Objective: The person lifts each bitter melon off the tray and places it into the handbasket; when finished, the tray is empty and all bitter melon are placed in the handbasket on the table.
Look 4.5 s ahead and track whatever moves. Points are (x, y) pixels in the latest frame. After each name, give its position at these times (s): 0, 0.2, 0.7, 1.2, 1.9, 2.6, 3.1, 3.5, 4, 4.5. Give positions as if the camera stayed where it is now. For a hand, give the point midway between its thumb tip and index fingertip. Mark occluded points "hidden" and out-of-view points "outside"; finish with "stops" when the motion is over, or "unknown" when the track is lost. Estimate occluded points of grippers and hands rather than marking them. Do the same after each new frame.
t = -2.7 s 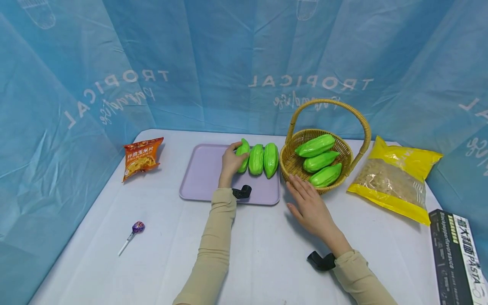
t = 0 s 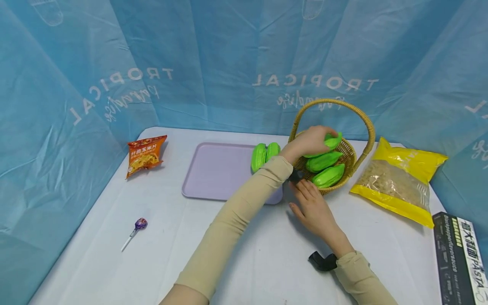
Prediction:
green bitter melon: (324, 147) (326, 146) (334, 158) (335, 160) stops
left hand: (328, 142) (331, 143) (340, 151) (338, 154) (336, 148) (317, 133) (284, 125) (263, 132) (255, 144) (255, 147)

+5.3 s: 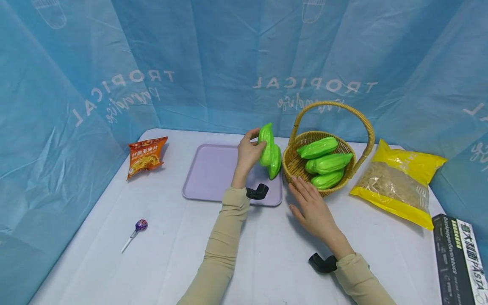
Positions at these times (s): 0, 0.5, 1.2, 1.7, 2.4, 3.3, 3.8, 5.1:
green bitter melon: (266, 145) (298, 151) (305, 164) stops
green bitter melon: (274, 162) (274, 162) (274, 162) (274, 162) (274, 162) (274, 162) (274, 161) (268, 147)
left hand: (257, 135) (292, 140) (299, 150) (306, 152) (302, 145) (271, 144) (270, 149) (263, 137)

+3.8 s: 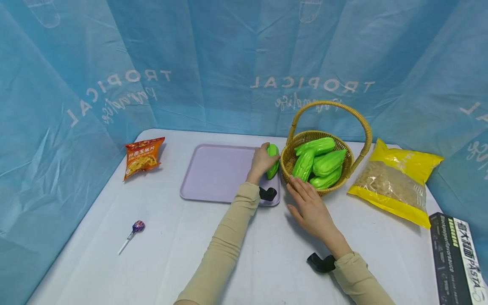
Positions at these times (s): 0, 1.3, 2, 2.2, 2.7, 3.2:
green bitter melon: (272, 161) (266, 147) (291, 143) (300, 144) (320, 145) (329, 146)
left hand: (268, 149) (261, 137) (294, 135) (304, 137) (324, 140) (332, 142)

